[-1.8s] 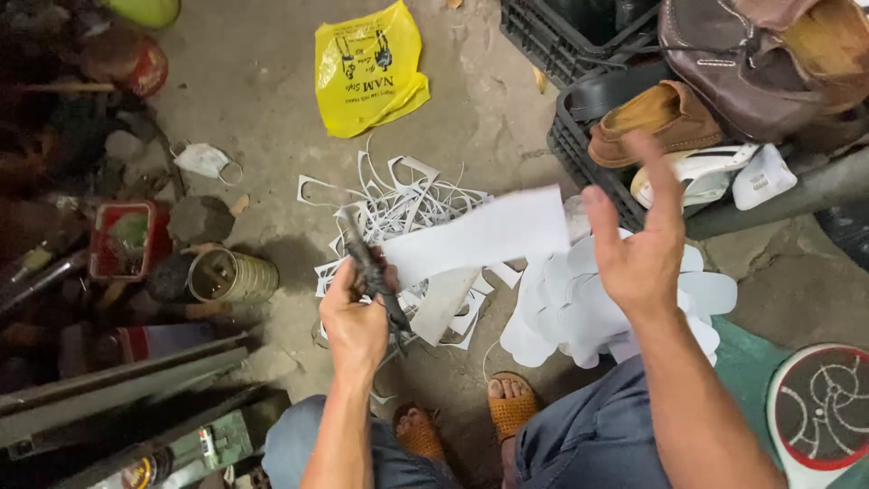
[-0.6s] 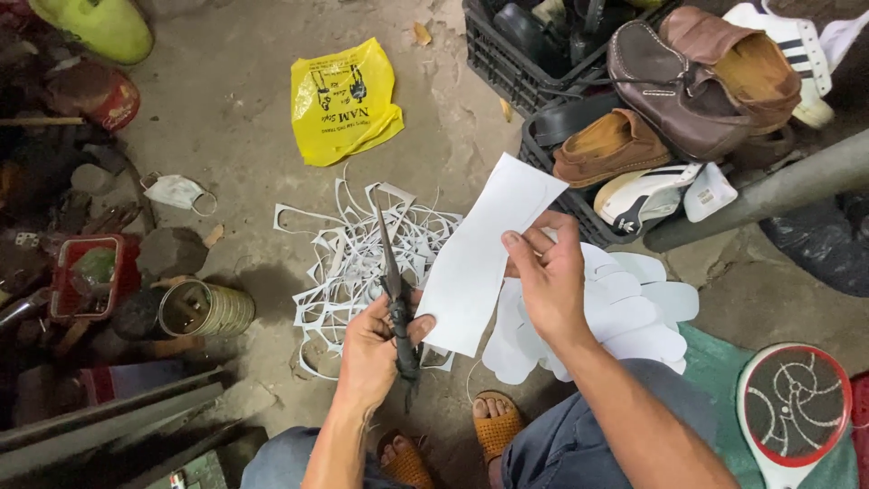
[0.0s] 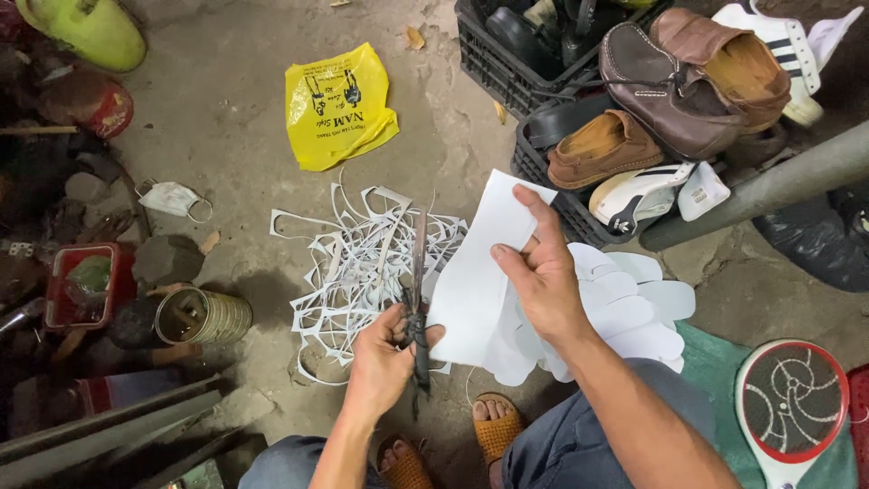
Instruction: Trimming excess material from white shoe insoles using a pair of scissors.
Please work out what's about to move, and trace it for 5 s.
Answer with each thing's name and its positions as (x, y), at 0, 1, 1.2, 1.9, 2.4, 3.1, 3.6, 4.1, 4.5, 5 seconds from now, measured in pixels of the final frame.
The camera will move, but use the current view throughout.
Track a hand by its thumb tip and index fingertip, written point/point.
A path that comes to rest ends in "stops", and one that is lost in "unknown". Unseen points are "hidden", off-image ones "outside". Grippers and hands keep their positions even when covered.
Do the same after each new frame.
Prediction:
large scissors with black wrapped handles: (417, 299) (439, 314) (437, 313) (438, 315) (436, 315) (444, 314) (441, 318) (444, 317) (447, 318) (437, 317)
white insole sheet: (482, 269) (467, 293) (461, 295) (463, 300) (460, 301) (481, 295) (478, 297) (486, 285) (480, 283) (470, 282)
left hand: (440, 334)/(429, 320) (446, 364)/(436, 330) (446, 364)/(434, 323) (447, 366)/(436, 328) (444, 365)/(439, 329) (470, 373)/(465, 333) (460, 365)/(454, 333) (462, 367)/(456, 344) (453, 377)/(443, 334) (444, 373)/(439, 334)
right hand: (497, 257)/(516, 189) (469, 286)/(474, 222) (470, 295)/(467, 228) (469, 297)/(466, 231) (467, 302)/(462, 237) (481, 273)/(491, 243) (482, 267)/(479, 261) (507, 246)/(503, 262) (500, 252)/(490, 261) (488, 265)/(478, 270)

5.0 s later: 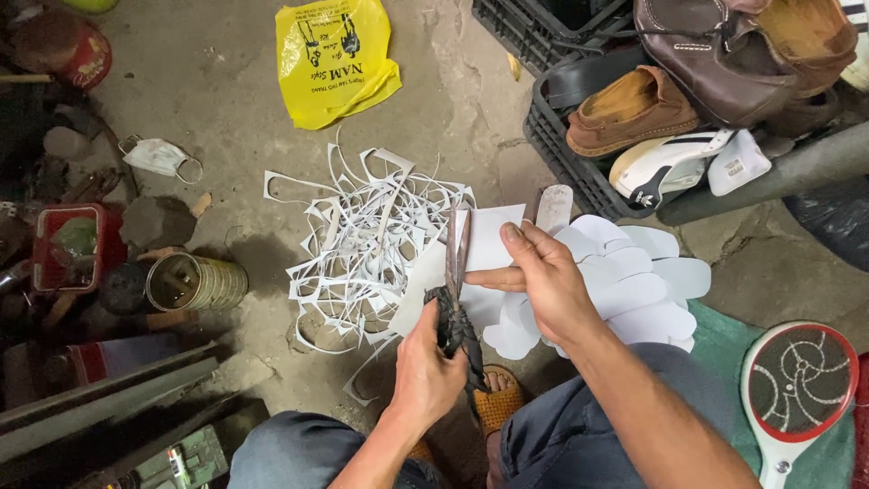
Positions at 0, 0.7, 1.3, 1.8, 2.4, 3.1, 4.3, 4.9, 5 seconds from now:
large scissors with black wrapped handles: (452, 291) (451, 290) (450, 288) (452, 290) (452, 290) (458, 292) (464, 295) (472, 302) (473, 303)
white insole sheet: (489, 254) (488, 254) (483, 256) (490, 265) (490, 267) (501, 263) (516, 264) (526, 263) (529, 263)
left hand: (459, 348)/(454, 308) (454, 343)/(454, 319) (456, 343)/(445, 301) (456, 344)/(446, 303) (453, 347)/(444, 300) (457, 350)/(448, 308) (458, 359)/(450, 309) (453, 361)/(459, 326) (452, 363)/(455, 316)
right hand: (510, 236)/(498, 241) (505, 240)/(496, 246) (498, 245)/(483, 253) (503, 243)/(512, 265) (503, 249)/(496, 267) (508, 255)/(509, 252) (507, 277)/(514, 245) (518, 276)/(524, 248) (520, 278)/(530, 244)

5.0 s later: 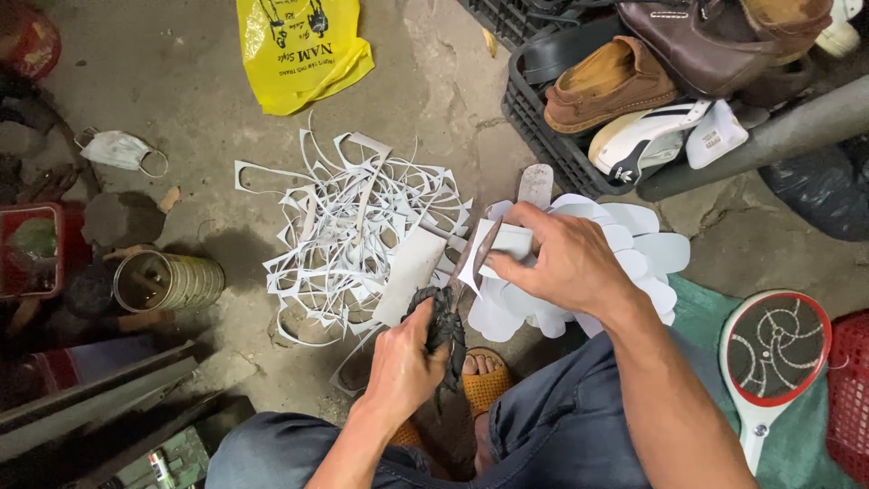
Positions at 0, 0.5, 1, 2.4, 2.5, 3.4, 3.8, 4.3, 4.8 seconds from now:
large scissors with black wrapped handles: (452, 289) (454, 288) (411, 267) (425, 277) (425, 277) (431, 282) (432, 281) (432, 286) (431, 289)
white insole sheet: (506, 246) (503, 249) (500, 188) (568, 203) (567, 206) (555, 174) (530, 158) (522, 160) (511, 166)
left hand: (433, 351)/(434, 304) (436, 349)/(440, 305) (429, 322)/(430, 297) (416, 342)/(413, 298) (414, 342)/(411, 302) (419, 349)/(417, 303) (426, 348)/(412, 299) (416, 352)/(416, 315) (415, 353)/(409, 305)
right hand: (498, 262)/(506, 226) (496, 265)/(509, 237) (454, 263)/(441, 272) (467, 241)/(466, 240) (467, 239)/(469, 251) (485, 235)/(484, 259) (485, 238)/(481, 241) (483, 237)/(482, 246) (504, 214)/(495, 223)

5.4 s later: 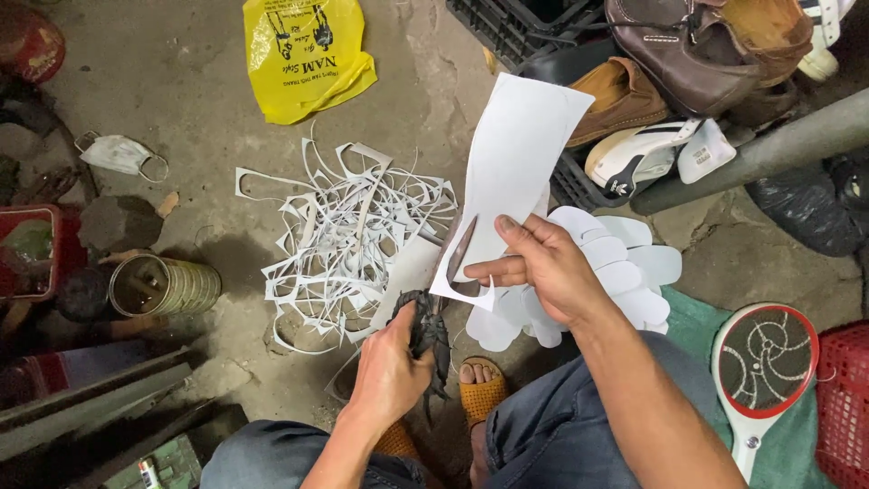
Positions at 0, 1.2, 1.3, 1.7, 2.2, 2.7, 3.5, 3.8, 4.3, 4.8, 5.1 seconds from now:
white insole sheet: (509, 183) (510, 200) (510, 196) (499, 205) (501, 206) (489, 215) (485, 221) (489, 226) (485, 231) (479, 236) (473, 240)
right hand: (502, 226)/(493, 236) (523, 220)/(514, 221) (526, 212)/(526, 234) (515, 219)/(509, 233) (514, 221)/(512, 235) (502, 226)/(491, 237) (486, 240)/(483, 253) (520, 217)/(517, 235) (504, 230)/(499, 242) (495, 235)/(490, 247) (489, 239)/(486, 252)

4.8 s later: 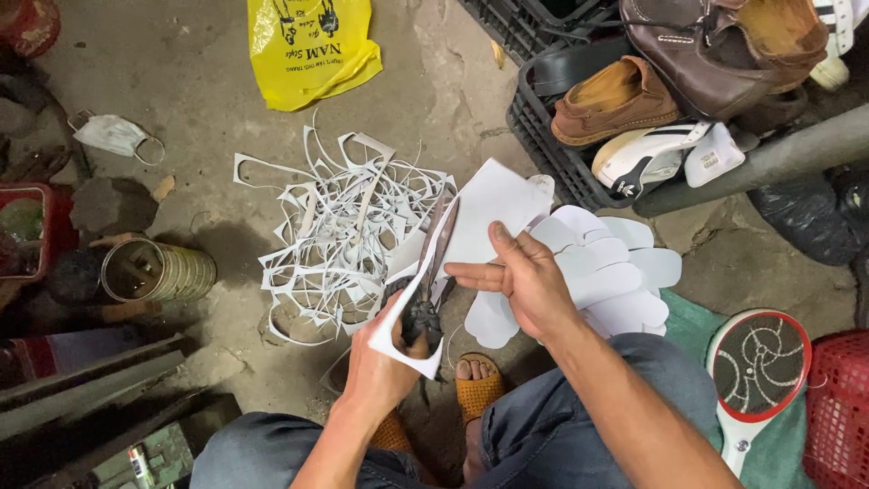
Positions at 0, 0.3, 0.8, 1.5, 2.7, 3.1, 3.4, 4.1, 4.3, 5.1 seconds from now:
white insole sheet: (479, 234) (473, 237) (468, 241) (465, 246) (462, 256) (461, 259) (455, 269) (473, 271) (479, 270) (501, 268)
left hand: (416, 342)/(419, 293) (414, 344)/(412, 307) (420, 346)/(413, 324) (414, 340)/(414, 310) (418, 331)/(412, 291) (415, 330)/(410, 312) (419, 331)/(402, 298) (422, 333)/(411, 301) (420, 340)/(404, 298) (401, 349)/(397, 310)
right hand: (496, 233)/(490, 245) (489, 236)/(486, 250) (481, 242)/(472, 253) (477, 245)/(468, 259) (478, 248)/(475, 272) (474, 252)/(471, 266) (469, 261)/(464, 275) (488, 254)/(479, 262) (490, 265)/(485, 272) (506, 256)/(533, 256)

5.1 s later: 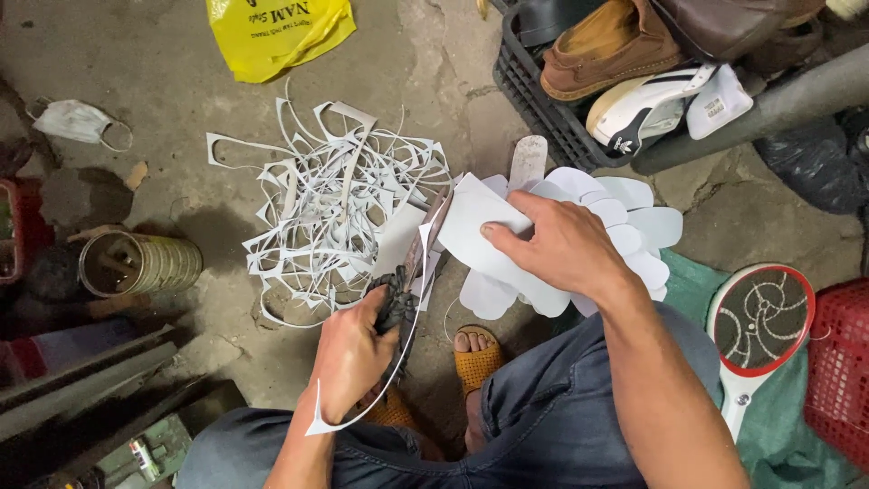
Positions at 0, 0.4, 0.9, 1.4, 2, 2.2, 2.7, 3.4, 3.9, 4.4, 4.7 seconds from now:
large scissors with black wrapped handles: (411, 272) (403, 269) (419, 285) (446, 299) (388, 284) (378, 291) (324, 288) (368, 253) (394, 218) stops
white insole sheet: (487, 243) (475, 250) (515, 284) (551, 316) (451, 247) (428, 246) (337, 199) (514, 124) (535, 153) (531, 164) (529, 166)
left hand: (389, 333)/(382, 293) (389, 333)/(378, 286) (404, 359)/(397, 306) (433, 374)/(427, 319) (381, 356)/(374, 307) (369, 365)/(361, 312) (334, 358)/(305, 320) (409, 309)/(404, 267) (403, 282)/(376, 235) stops
right hand: (492, 231)/(522, 229) (487, 233)/(509, 236) (524, 271)/(554, 273) (551, 307)/(584, 302) (457, 247)/(469, 216) (438, 244)/(456, 222) (387, 230)/(389, 224) (496, 170)/(482, 166) (471, 174)/(451, 165) (460, 184)/(442, 179) (459, 187)/(442, 184)

